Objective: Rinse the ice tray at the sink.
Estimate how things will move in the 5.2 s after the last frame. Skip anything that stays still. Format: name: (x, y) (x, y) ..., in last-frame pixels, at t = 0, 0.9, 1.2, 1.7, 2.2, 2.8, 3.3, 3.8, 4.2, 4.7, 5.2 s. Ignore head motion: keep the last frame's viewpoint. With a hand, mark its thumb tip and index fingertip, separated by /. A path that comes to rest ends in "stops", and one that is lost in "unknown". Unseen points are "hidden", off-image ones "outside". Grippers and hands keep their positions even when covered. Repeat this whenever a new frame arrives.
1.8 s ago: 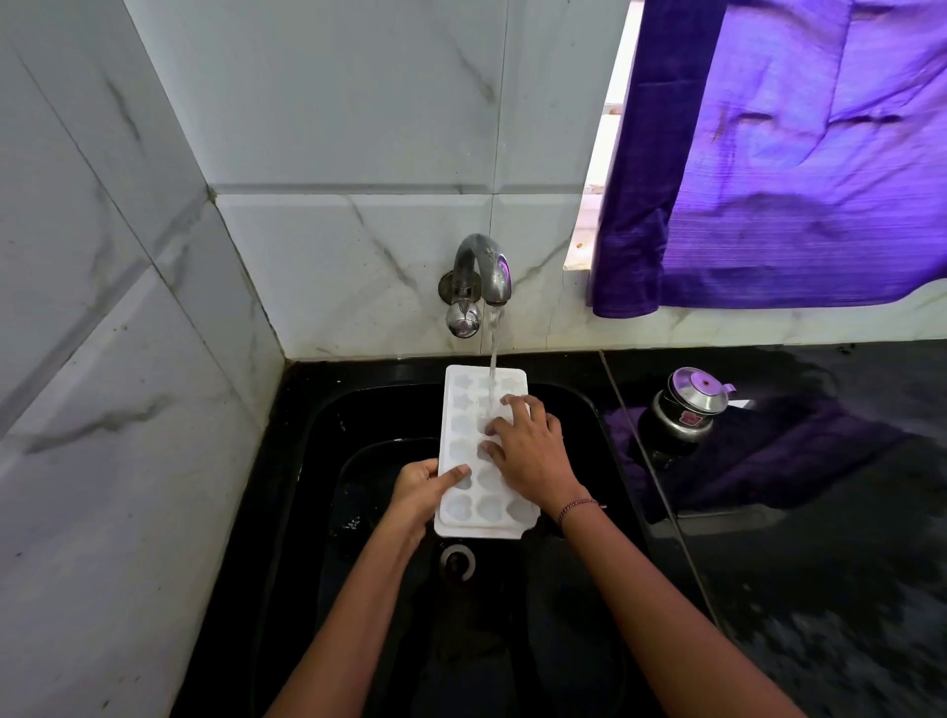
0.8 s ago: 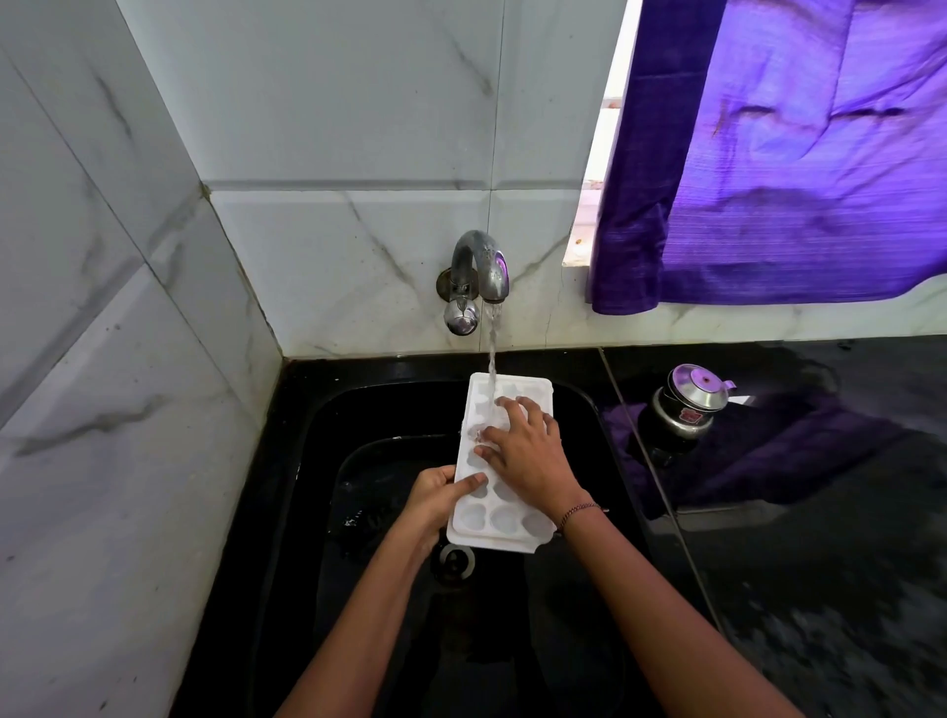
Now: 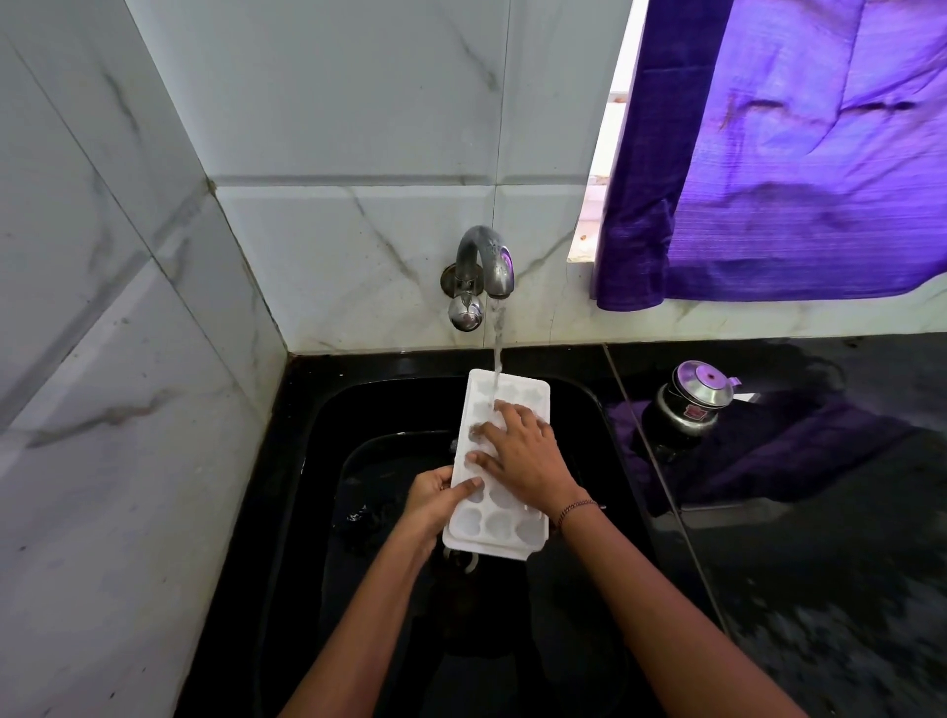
white ice tray: (502, 463) (455, 479) (466, 492) (482, 486) (490, 473) (509, 445) (528, 454) (532, 444) (502, 440) (494, 471) (476, 488)
left hand: (480, 483)/(481, 480) (439, 499)/(425, 491) (448, 513)/(443, 510) (460, 503)/(457, 502) (467, 485)/(463, 491) (482, 451)/(481, 460) (505, 461)/(504, 472) (500, 448)/(504, 461) (472, 443)/(475, 454) (462, 474)/(465, 484) (445, 497)/(449, 505)
right hand: (472, 451)/(477, 424) (485, 467)/(490, 439) (490, 463)/(495, 439) (503, 447)/(508, 430) (505, 430)/(500, 405) (495, 406)/(498, 392) (504, 408)/(503, 394) (498, 398)/(501, 386) (474, 399)/(477, 382) (465, 426)/(471, 414) (496, 424)/(504, 404)

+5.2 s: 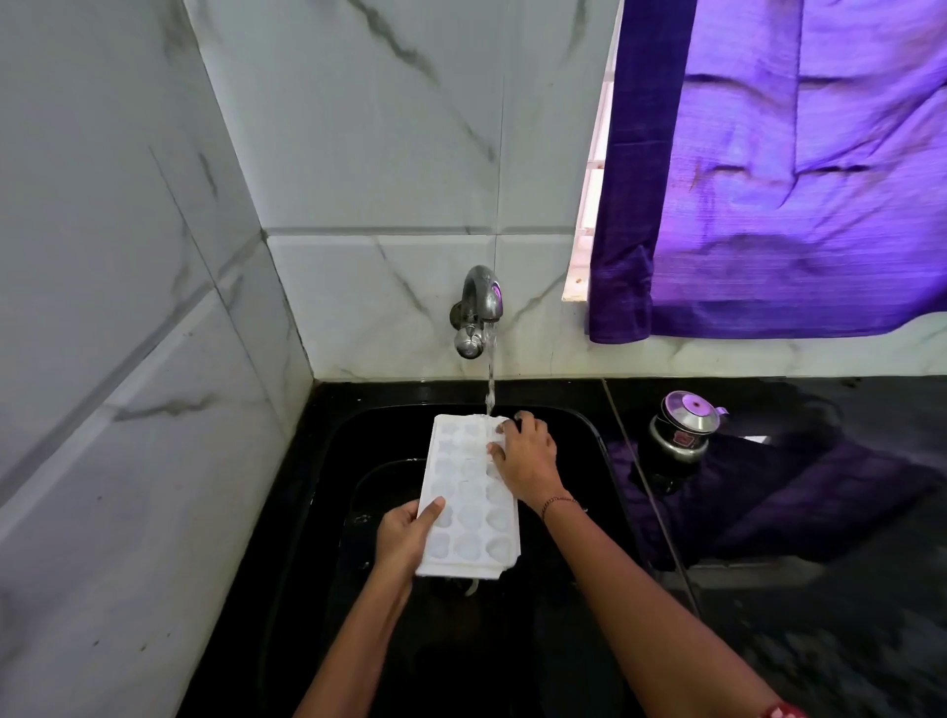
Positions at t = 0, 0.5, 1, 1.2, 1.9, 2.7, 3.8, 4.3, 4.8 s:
white ice tray: (471, 494) (458, 511) (472, 516) (476, 511) (487, 511) (505, 514) (496, 488) (483, 455) (486, 443)
left hand: (442, 502)/(445, 509) (434, 521)/(436, 523) (446, 527)/(449, 532) (450, 519)/(454, 528) (459, 520)/(464, 525) (473, 516)/(478, 525) (442, 477)/(464, 503) (446, 451)/(458, 462) (485, 411)/(484, 409)
right hand: (492, 440)/(501, 423) (484, 457)/(486, 448) (491, 457)/(496, 436) (498, 457)/(485, 431) (489, 451)/(492, 441) (489, 443)/(492, 437) (461, 464)/(467, 423) (474, 526)/(447, 465) (502, 432)/(514, 410)

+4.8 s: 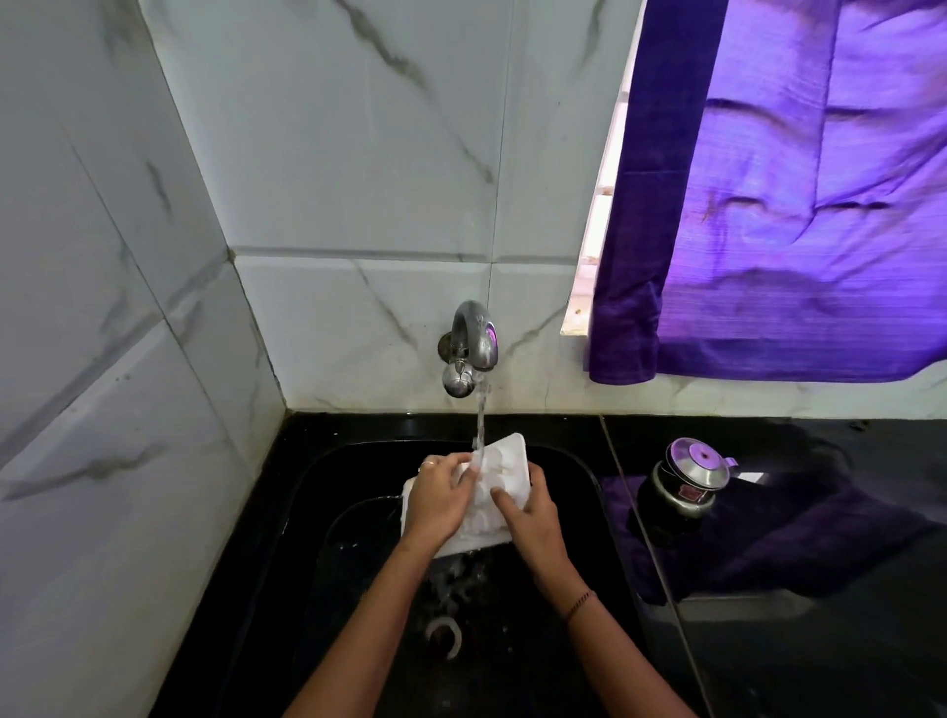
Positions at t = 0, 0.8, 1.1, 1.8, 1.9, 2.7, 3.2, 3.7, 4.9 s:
white ice tray: (473, 499) (454, 511) (456, 516) (462, 509) (464, 503) (451, 515) (447, 501) (448, 501) (430, 496)
left hand: (473, 463)/(472, 458) (394, 522)/(396, 500) (379, 565)/(381, 541) (414, 570)/(418, 553) (414, 566)/(421, 548) (401, 580)/(406, 562) (399, 573)/(405, 553) (399, 569)/(402, 548) (426, 578)/(430, 566)
right hand: (493, 489)/(507, 462) (493, 479)/(504, 455) (509, 465)/(503, 450) (437, 500)/(464, 461) (412, 541)/(431, 490) (496, 469)/(503, 427) (408, 575)/(421, 516) (448, 584)/(434, 549) (421, 556)/(454, 498)

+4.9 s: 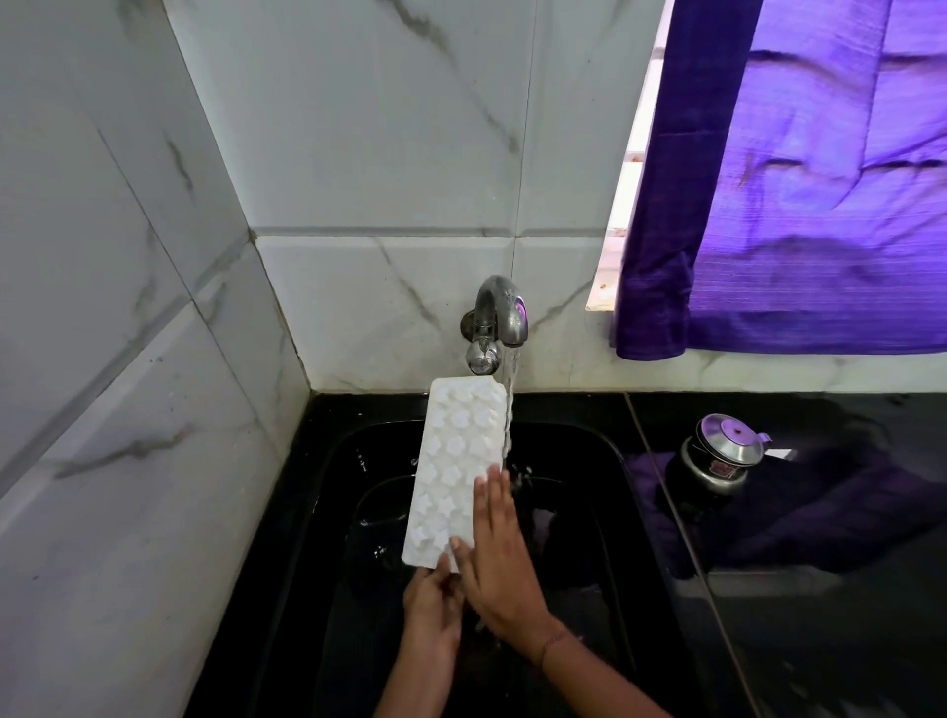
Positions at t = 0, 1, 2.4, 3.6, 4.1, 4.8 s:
white ice tray: (457, 474) (481, 499) (487, 483) (476, 480) (484, 469) (444, 510)
left hand: (456, 553)/(460, 542) (431, 559)/(433, 541) (402, 486)/(418, 480) (401, 494)/(413, 487) (389, 493)/(412, 486) (357, 521)/(371, 519)
right hand: (453, 532)/(483, 476) (532, 421)/(558, 392) (557, 462)/(580, 424) (533, 468)/(556, 433) (426, 557)/(415, 513) (494, 380)/(508, 380)

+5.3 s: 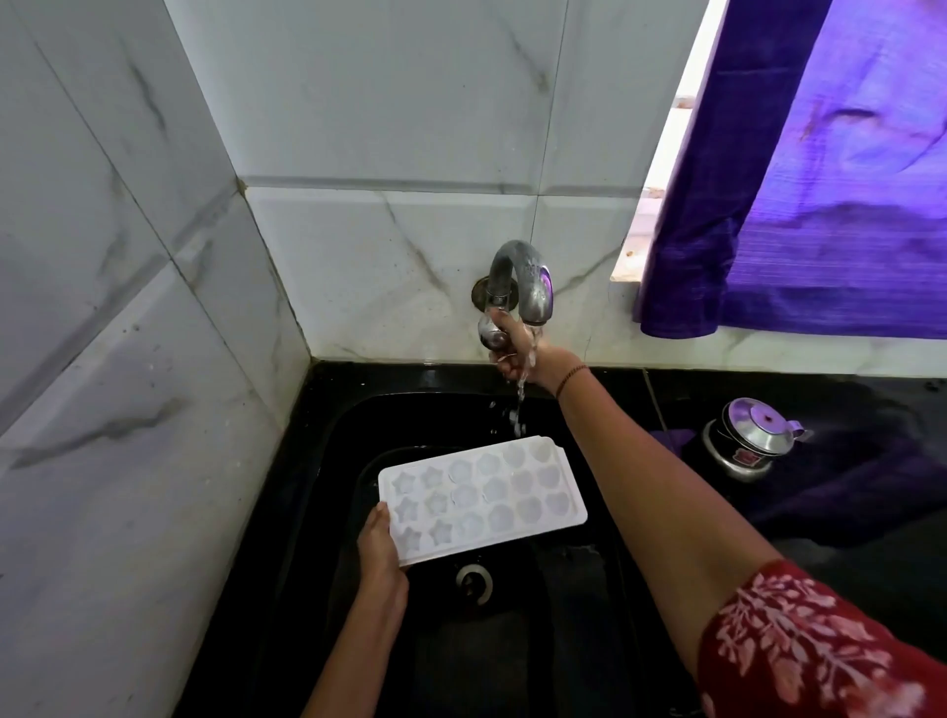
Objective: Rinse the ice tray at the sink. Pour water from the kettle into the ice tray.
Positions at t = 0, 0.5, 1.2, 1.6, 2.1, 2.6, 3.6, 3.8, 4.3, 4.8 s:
white ice tray: (481, 497) (487, 492) (496, 484) (512, 489) (616, 542) (776, 561) (785, 553) stops
small steel kettle: (750, 438) (750, 438) (750, 438) (750, 438) (750, 438) (750, 438) (750, 438) (750, 438) (751, 434) (799, 430)
left hand: (385, 506)/(405, 502) (395, 501)/(417, 498) (412, 503)/(398, 482) (403, 501)/(405, 478) (511, 532)/(508, 518) (667, 543)/(666, 531) (679, 507)/(649, 492) (725, 442)/(703, 432) (737, 408)/(729, 416) (776, 400)/(770, 399)
right hand: (495, 316)/(498, 334) (583, 474)/(579, 461) (598, 502)/(604, 491) (627, 511)/(631, 505) (731, 584)/(734, 560) (916, 596)/(887, 606) (937, 530)/(909, 524) (879, 446)/(867, 444) (762, 407)/(769, 425) (805, 394)/(847, 426)

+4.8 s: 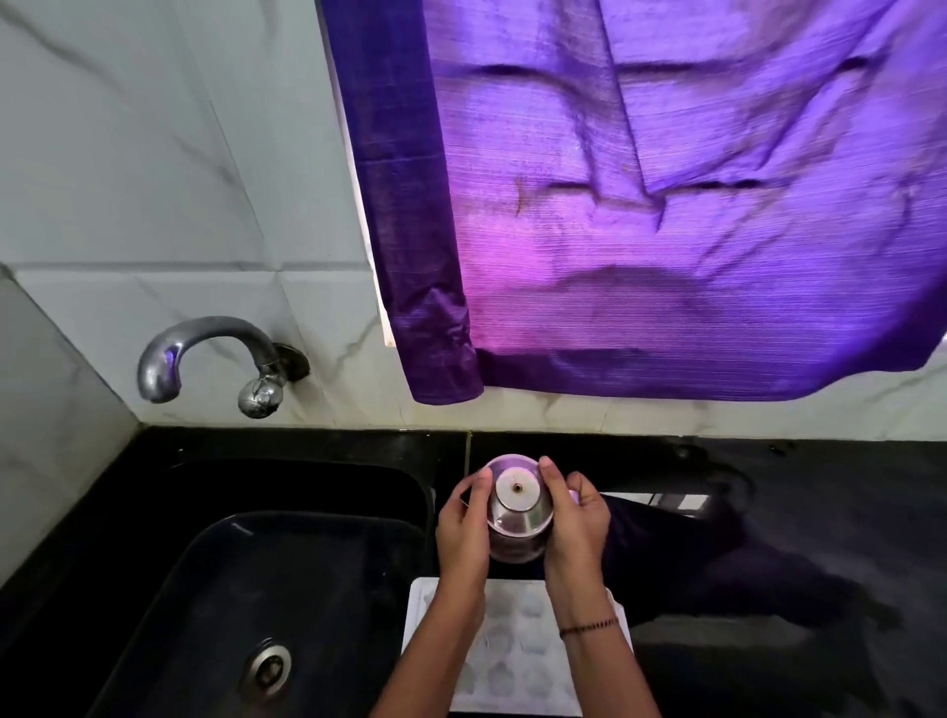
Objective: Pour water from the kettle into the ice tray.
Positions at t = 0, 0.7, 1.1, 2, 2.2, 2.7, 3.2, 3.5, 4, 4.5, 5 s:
small steel kettle: (516, 506) (498, 581) (486, 582) (480, 570) (482, 566) (515, 579) (513, 586) (514, 584) (537, 578) (559, 590) (555, 591)
left hand: (486, 473)/(495, 471) (406, 611)/(390, 573) (401, 621)/(393, 581) (409, 623)/(404, 572) (410, 623)/(409, 573) (400, 632)/(405, 574) stops
right hand: (539, 465)/(566, 502) (518, 523)/(547, 572) (503, 522)/(531, 571) (497, 511)/(524, 562) (503, 507)/(530, 560) (535, 520)/(562, 571) (530, 529)/(556, 578) (529, 529)/(549, 575) (566, 525)/(588, 579) (580, 529)/(605, 582) (566, 536)/(594, 586)

